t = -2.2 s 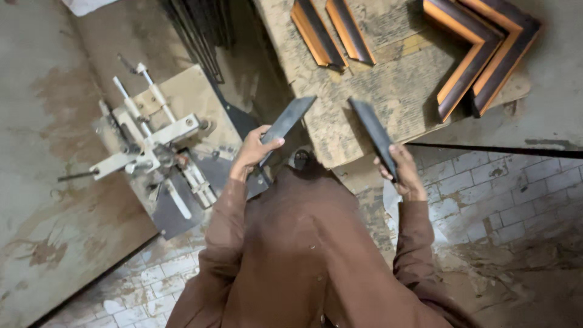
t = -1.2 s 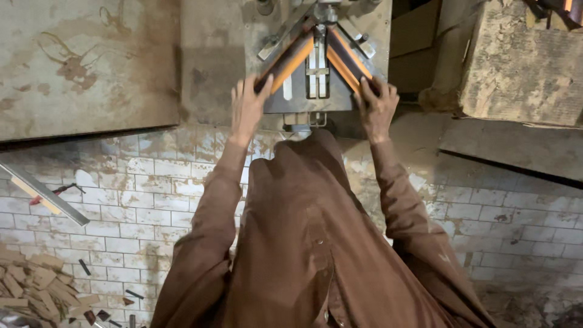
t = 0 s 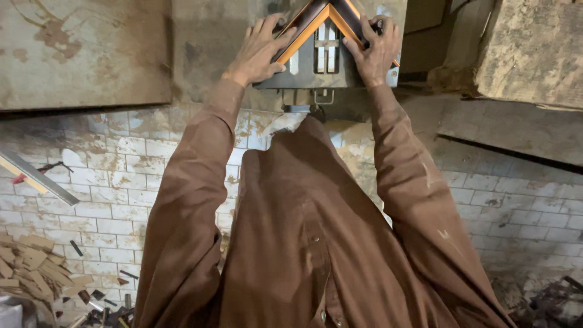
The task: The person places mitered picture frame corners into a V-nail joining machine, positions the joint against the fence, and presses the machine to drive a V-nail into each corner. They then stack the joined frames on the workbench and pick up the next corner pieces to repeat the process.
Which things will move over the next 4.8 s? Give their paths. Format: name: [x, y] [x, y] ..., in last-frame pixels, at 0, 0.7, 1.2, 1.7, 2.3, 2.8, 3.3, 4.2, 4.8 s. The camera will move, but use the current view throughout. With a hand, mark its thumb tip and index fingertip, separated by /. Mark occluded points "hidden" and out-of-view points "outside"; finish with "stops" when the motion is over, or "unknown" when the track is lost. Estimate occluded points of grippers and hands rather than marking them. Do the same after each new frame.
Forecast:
black and orange mitered frame piece: [301, 30] [302, 28] [300, 32] [300, 28] [300, 28] [299, 11] [296, 12] [297, 13] [298, 17]
black and orange mitered frame piece: [353, 27] [353, 27] [353, 31] [352, 26] [352, 29] [355, 10] [354, 13] [356, 14] [360, 13]
left hand: [285, 72]/[297, 27] [285, 78]/[297, 46] [284, 79]/[283, 53] [283, 80]/[282, 54] [283, 80]/[279, 57] [285, 58]/[283, 34] [288, 57]/[269, 32] [287, 59]/[268, 38] [285, 59]/[264, 40]
right hand: [340, 37]/[362, 9] [344, 46]/[362, 24] [342, 49]/[361, 27] [342, 48]/[360, 25] [341, 49]/[359, 28] [341, 27]/[360, 3] [341, 25]/[360, 2] [341, 27]/[359, 4] [337, 25]/outside

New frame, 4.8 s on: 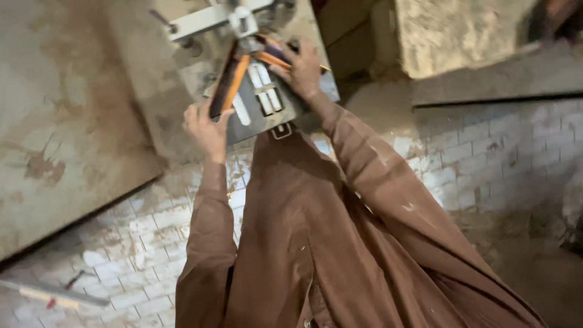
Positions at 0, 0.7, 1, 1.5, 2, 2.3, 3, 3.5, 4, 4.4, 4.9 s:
black and orange mitered frame piece: [230, 80] outside outside outside outside outside outside hidden hidden hidden hidden
black and orange mitered frame piece: [281, 55] [489, 33] outside outside outside outside outside hidden hidden hidden hidden
black and orange mitered frame piece: outside outside outside outside outside [406, 16] [287, 87] [236, 98] [229, 75] [233, 75] [240, 88]
black and orange mitered frame piece: hidden hidden outside outside outside [404, 12] [358, 55] [293, 76] [278, 53] [276, 53] [280, 66]
left hand: [237, 112]/[212, 104] [278, 123]/[266, 111] [281, 103]/[271, 88] [293, 88]/[283, 74] [368, 25]/outside [383, 30]/outside [274, 121]/[258, 102] [233, 135]/[230, 118] [229, 109]/[226, 88] [237, 106]/[231, 75] [242, 124]/[243, 94]
right hand: [268, 68]/[278, 40] [455, 55]/[479, 35] outside outside outside [411, 36]/[398, 6] [376, 73]/[363, 48] [310, 103]/[311, 84] [286, 69]/[289, 45] [272, 61]/[276, 35] [279, 80]/[286, 55]

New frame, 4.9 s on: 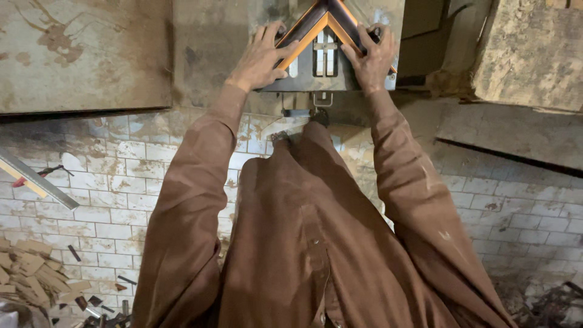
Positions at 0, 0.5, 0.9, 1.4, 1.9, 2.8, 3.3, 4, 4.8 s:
black and orange mitered frame piece: [302, 36] [302, 35] [301, 35] [299, 35] [300, 39] [294, 20] [295, 26] [294, 26] [294, 39]
left hand: [285, 78]/[299, 47] [287, 78]/[298, 46] [286, 81]/[286, 54] [286, 82]/[282, 57] [285, 83]/[279, 57] [285, 60]/[263, 19] [288, 64]/[267, 45] [287, 65]/[265, 48] [285, 74]/[263, 61]
right hand: [340, 48]/[360, 24] [342, 49]/[359, 28] [341, 53]/[357, 31] [340, 53]/[357, 31] [340, 53]/[357, 33] [343, 32]/[362, 7] [339, 33]/[361, 13] [339, 35]/[360, 16] [342, 43]/[363, 14]

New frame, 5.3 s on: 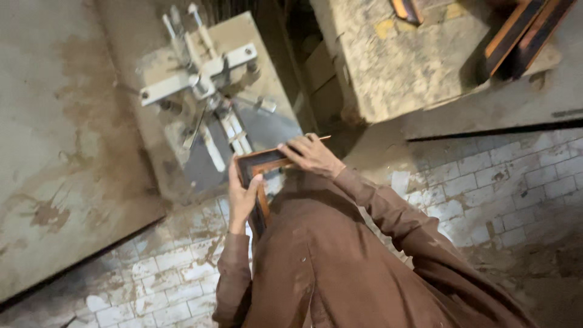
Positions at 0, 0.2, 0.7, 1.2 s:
black and orange mitered frame piece: [257, 200] [256, 184] [269, 195] [269, 187]
black and orange mitered frame piece: [278, 158] [277, 142] [274, 145] [268, 140]
black and orange mitered frame piece: [405, 10] [405, 10] outside hidden
left hand: [259, 176]/[234, 155] [260, 162]/[235, 142] [266, 169]/[234, 153] [262, 163]/[228, 149]
right hand: [291, 161]/[280, 144] [321, 103]/[322, 81] outside outside

